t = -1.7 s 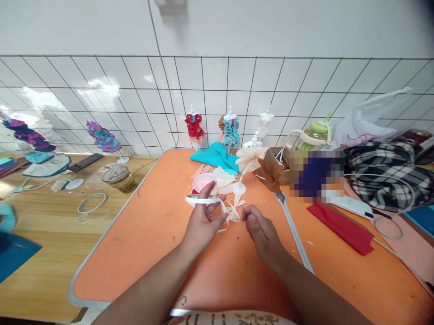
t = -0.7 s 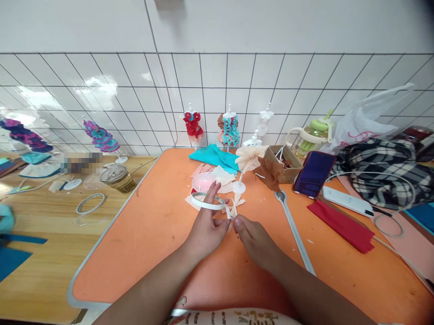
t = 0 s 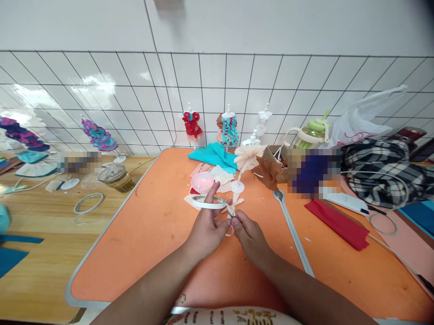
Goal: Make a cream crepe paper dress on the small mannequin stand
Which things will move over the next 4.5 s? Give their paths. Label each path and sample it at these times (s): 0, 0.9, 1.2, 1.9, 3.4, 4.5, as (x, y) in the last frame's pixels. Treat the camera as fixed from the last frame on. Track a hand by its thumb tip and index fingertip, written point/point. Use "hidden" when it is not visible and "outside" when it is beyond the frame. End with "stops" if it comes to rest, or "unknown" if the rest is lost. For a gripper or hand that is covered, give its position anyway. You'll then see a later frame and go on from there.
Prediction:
white tape roll: (209, 202) (205, 202) (196, 186) (202, 201) (208, 196) (206, 193)
small black thread snips: (231, 216) (232, 212) (226, 218) (245, 223) (244, 221) (257, 216)
left hand: (233, 219)/(217, 185) (228, 208)/(218, 184) (212, 194)/(209, 187) (227, 214)/(217, 183) (225, 204)/(228, 196) (227, 214)/(220, 186)
right hand: (233, 219)/(237, 230) (234, 218)/(233, 229) (230, 223)/(229, 234) (232, 223)/(232, 225) (229, 222)/(226, 225) (245, 210)/(246, 216)

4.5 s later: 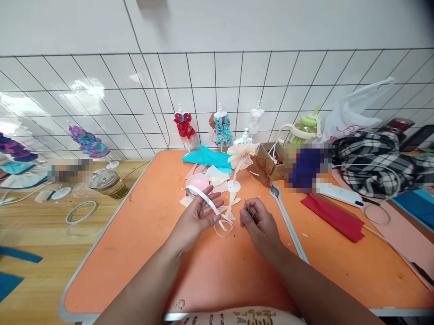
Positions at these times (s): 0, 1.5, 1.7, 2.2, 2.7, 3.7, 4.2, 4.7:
white tape roll: (200, 196) (194, 193) (198, 193) (201, 200) (202, 203) (191, 193) (195, 193) (194, 198)
small black thread snips: (252, 216) (227, 223) (247, 218) (250, 226) (247, 218) (222, 222) (221, 221) (223, 218)
left hand: (222, 215)/(215, 187) (224, 214)/(207, 179) (223, 217)/(210, 181) (206, 234)/(217, 194) (195, 243)/(216, 201) (217, 217)/(209, 183) (217, 221)/(211, 184) (223, 221)/(208, 184)
right hand: (241, 210)/(241, 216) (234, 219)/(236, 239) (232, 219)/(231, 218) (237, 238)/(239, 237) (239, 240)/(239, 236) (228, 222)/(225, 242) (226, 224)/(227, 238) (224, 224)/(222, 231)

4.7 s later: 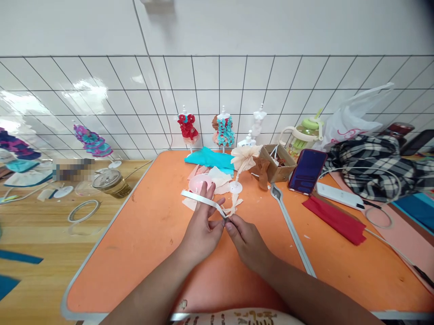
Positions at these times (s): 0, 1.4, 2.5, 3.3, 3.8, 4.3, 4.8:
white tape roll: (199, 198) (195, 183) (207, 198) (195, 197) (200, 204) (201, 207) (204, 201)
small black thread snips: (227, 218) (224, 227) (250, 212) (227, 219) (228, 216) stops
left hand: (227, 221)/(212, 184) (203, 198)/(207, 188) (230, 220)/(223, 193) (224, 212)/(212, 183) (226, 217)/(217, 187) (229, 220)/(211, 186) (225, 211)/(212, 184)
right hand: (227, 224)/(225, 231) (227, 227)/(230, 247) (241, 214)/(241, 216) (233, 223)/(229, 232) (231, 222)/(227, 227) stops

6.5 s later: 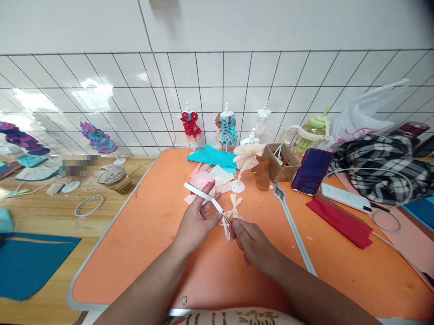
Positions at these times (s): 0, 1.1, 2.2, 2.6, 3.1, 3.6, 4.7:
white tape roll: (199, 192) (195, 193) (199, 198) (199, 205) (200, 205) (201, 202) (194, 201)
left hand: (225, 213)/(211, 180) (223, 210)/(210, 180) (229, 214)/(212, 180) (230, 218)/(210, 181) (230, 215)/(209, 182) (229, 212)/(209, 181) (224, 207)/(200, 177)
right hand: (236, 221)/(233, 241) (236, 220)/(238, 238) (232, 223)/(234, 235) (229, 223)/(229, 233) (231, 221)/(233, 232) (231, 220)/(235, 234) (232, 226)/(235, 237)

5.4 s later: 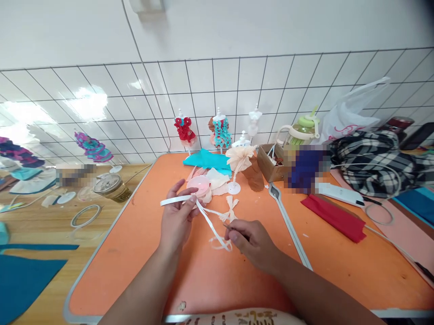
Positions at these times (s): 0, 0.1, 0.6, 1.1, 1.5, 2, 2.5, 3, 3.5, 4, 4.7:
white tape roll: (177, 200) (189, 201) (204, 210) (204, 210) (202, 211) (190, 206) (191, 208) (196, 212) (195, 213) (196, 213) (186, 197)
small black thread snips: (236, 232) (249, 222) (241, 217) (242, 219) (237, 224) (225, 222) (226, 224) (226, 220) (226, 220) (226, 220) (221, 226)
left hand: (196, 196)/(186, 182) (208, 204)/(200, 185) (229, 225)/(216, 189) (227, 230)/(216, 189) (226, 232)/(217, 191) (218, 214)/(206, 185) (217, 217)/(206, 185) (224, 220)/(209, 187) (222, 219)/(204, 186) (224, 219)/(205, 185) (210, 200)/(210, 192)
right hand: (231, 230)/(228, 241) (237, 224)/(235, 224) (228, 223)/(227, 224) (231, 219)/(228, 224) (230, 226)/(226, 226) (231, 221)/(228, 235) (231, 222)/(233, 239) (227, 225)/(226, 232) (226, 224)/(226, 230) (226, 223)/(226, 233) (225, 227)/(222, 241)

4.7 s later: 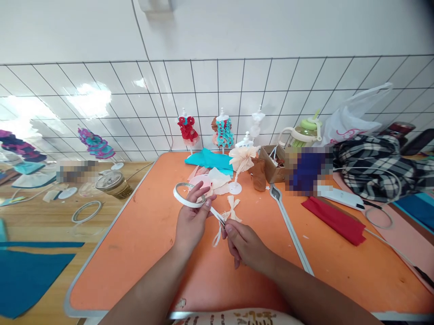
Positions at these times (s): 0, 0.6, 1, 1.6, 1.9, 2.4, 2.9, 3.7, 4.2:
white tape roll: (189, 195) (196, 208) (201, 209) (203, 211) (204, 211) (203, 211) (194, 209) (197, 215) (198, 212)
small black thread snips: (223, 225) (239, 221) (237, 224) (238, 224) (239, 224) (241, 219) (227, 224) (226, 221) (227, 217)
left hand: (212, 199)/(213, 191) (223, 204)/(219, 193) (230, 229)/(224, 195) (228, 228)/(218, 189) (229, 226)/(215, 187) (227, 226)/(212, 186) (223, 219)/(204, 181) (227, 222)/(206, 184) (227, 219)/(220, 191)
right hand: (227, 226)/(223, 240) (229, 226)/(229, 223) (226, 227)/(226, 228) (228, 224)/(225, 225) (227, 223)/(225, 223) (234, 218)/(227, 210) (231, 223)/(233, 239) (226, 225)/(229, 235) (228, 223)/(229, 233)

